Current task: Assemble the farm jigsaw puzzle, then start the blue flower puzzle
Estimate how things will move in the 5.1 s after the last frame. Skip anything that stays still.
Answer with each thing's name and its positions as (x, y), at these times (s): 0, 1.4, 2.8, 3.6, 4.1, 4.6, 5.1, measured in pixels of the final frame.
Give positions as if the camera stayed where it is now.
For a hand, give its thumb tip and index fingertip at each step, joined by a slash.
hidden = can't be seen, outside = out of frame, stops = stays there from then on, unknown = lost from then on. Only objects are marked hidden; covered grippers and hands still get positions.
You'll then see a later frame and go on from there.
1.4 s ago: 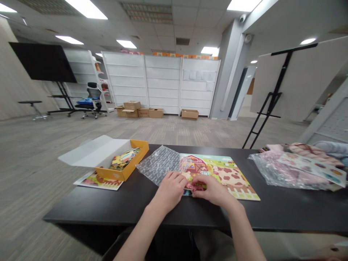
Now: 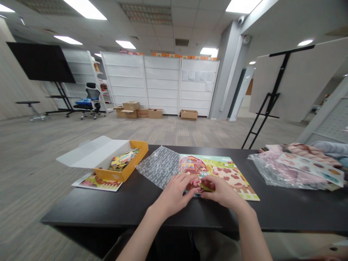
pink pig puzzle piece: (196, 183) (199, 183) (194, 173) (172, 171) (167, 174) stops
left hand: (196, 190)/(199, 179) (193, 189)/(197, 188) (182, 177)/(187, 171) (172, 172)/(174, 174) (163, 170)/(163, 171) (181, 180)/(186, 177) (188, 182)/(188, 177)
right hand: (203, 195)/(200, 185) (204, 189)/(198, 188) (202, 173)/(196, 177) (176, 174)/(171, 170) (196, 183)/(196, 179) (197, 182)/(195, 180) (198, 183)/(193, 177)

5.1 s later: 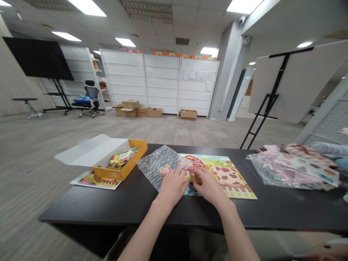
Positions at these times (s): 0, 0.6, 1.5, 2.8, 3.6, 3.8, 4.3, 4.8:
yellow and pink puzzle piece: (190, 176) (191, 177) (191, 175) (176, 179) (176, 175) hidden hidden hidden
left hand: (187, 181)/(186, 176) (187, 181)/(186, 180) (186, 179)/(187, 178) (172, 172)/(173, 173) (173, 180)/(178, 178) (167, 179)/(173, 182) (177, 175)/(183, 174) (194, 178)/(199, 180)
right hand: (196, 181)/(191, 176) (195, 183)/(190, 175) (194, 183)/(192, 182) (181, 180)/(178, 180) (192, 183)/(194, 177) (193, 182)/(195, 179) (193, 178)/(194, 171) (194, 181)/(193, 168)

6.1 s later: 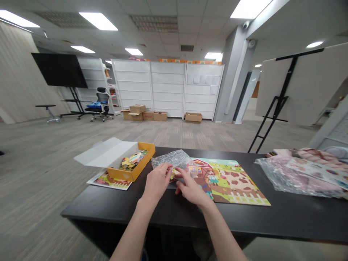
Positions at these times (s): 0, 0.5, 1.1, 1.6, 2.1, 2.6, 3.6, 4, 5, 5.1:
clear printed plastic bag: (172, 162) (171, 170) (171, 170) (171, 170) (171, 170) (171, 165) (171, 170) stops
green and brown edge puzzle piece: (219, 197) (219, 197) (222, 189) (222, 188) (217, 181) (177, 174) hidden hidden hidden hidden
white fence puzzle piece: hidden hidden hidden hidden hidden hidden (231, 195) (232, 192) (227, 190) (227, 189)
left hand: (169, 170)/(172, 168) (201, 189)/(201, 184) (217, 196)/(216, 188) (217, 195)/(221, 191) (215, 194)/(218, 186) (176, 177)/(178, 174) (200, 179)/(200, 177) (236, 207)/(228, 194) (227, 193)/(224, 190) (227, 195)/(224, 190)
right hand: (177, 183)/(173, 171) (221, 176)/(219, 176) (225, 183)/(223, 183) (222, 182)/(222, 189) (218, 179)/(217, 184) (202, 180)/(203, 182) (226, 174)/(224, 174) (232, 175)/(229, 175) (232, 185)/(231, 188) (230, 188)/(230, 189)

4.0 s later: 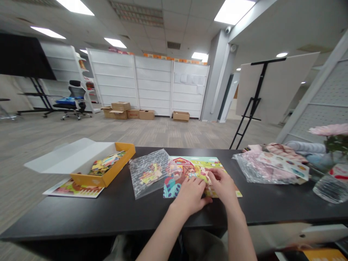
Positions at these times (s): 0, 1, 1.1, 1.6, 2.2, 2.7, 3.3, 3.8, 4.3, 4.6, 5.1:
clear printed plastic bag: (150, 173) (150, 173) (150, 173) (150, 166) (152, 162) (150, 165) (150, 173) stops
white fence puzzle piece: (209, 188) (206, 186) (205, 186) (191, 178) (155, 178) (156, 177) hidden hidden hidden hidden hidden
left hand: (212, 202)/(206, 190) (204, 190)/(202, 187) (204, 191)/(203, 187) (163, 177)/(165, 172) (149, 170)/(152, 170) (153, 170)/(153, 171) (186, 185)/(186, 184) (185, 182)/(188, 178) (187, 181)/(189, 179) (187, 182)/(192, 180) (190, 180)/(193, 179)
right hand: (210, 172)/(208, 172) (209, 182)/(209, 185) (208, 184)/(208, 186) (195, 179)/(194, 180) (149, 187)/(148, 174) (188, 179)/(191, 177) (199, 182)/(197, 177) (203, 182)/(198, 181) stops

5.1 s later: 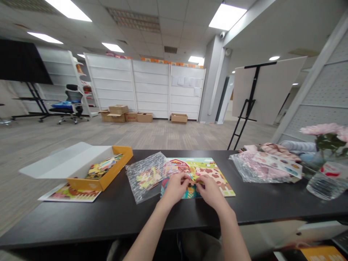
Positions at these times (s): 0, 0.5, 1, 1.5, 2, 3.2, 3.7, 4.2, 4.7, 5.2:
clear printed plastic bag: (148, 175) (148, 175) (148, 175) (148, 175) (148, 175) (149, 167) (150, 166) (150, 176) (146, 176) (137, 175)
teal and yellow puzzle piece: (192, 178) (190, 178) (189, 174) (188, 174) (188, 173) (152, 176) (150, 180) hidden hidden hidden
fence corner puzzle piece: (228, 191) (228, 191) (228, 191) (228, 191) (228, 191) (228, 191) (228, 191) (221, 190) (215, 190) (221, 190)
left hand: (187, 181)/(191, 181) (184, 182)/(187, 177) (182, 182)/(187, 175) (182, 181)/(188, 171) (181, 180)/(187, 170) (147, 171)/(149, 170) (145, 176)/(152, 171) (139, 182)/(146, 183) (128, 180)/(135, 181) (157, 188)/(163, 178)
right hand: (199, 184)/(195, 183) (195, 181)/(192, 181) (194, 175)/(193, 177) (194, 171)/(192, 174) (195, 171)/(194, 172) (162, 176)/(164, 175) (153, 185)/(146, 183) (203, 175)/(202, 175) (207, 183)/(209, 179) (218, 196)/(221, 183)

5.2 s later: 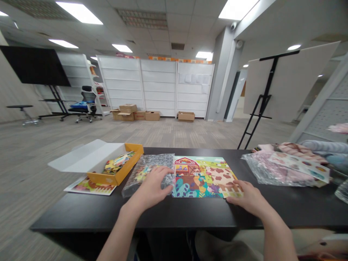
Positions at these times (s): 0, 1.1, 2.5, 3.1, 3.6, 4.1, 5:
fence corner puzzle piece: (233, 191) (233, 188) (230, 188) (222, 183) (193, 181) (160, 180) (150, 181)
left hand: (168, 186)/(173, 176) (195, 194)/(194, 192) (195, 193)/(194, 192) (196, 194)/(195, 191) (196, 182)/(195, 174) (162, 177)/(158, 173) (147, 172)/(150, 171)
right hand: (230, 197)/(233, 183) (226, 191)/(232, 182) (225, 191)/(222, 182) (220, 187)/(218, 178) (195, 182)/(193, 173) (171, 182)/(170, 179) (153, 197)/(154, 187)

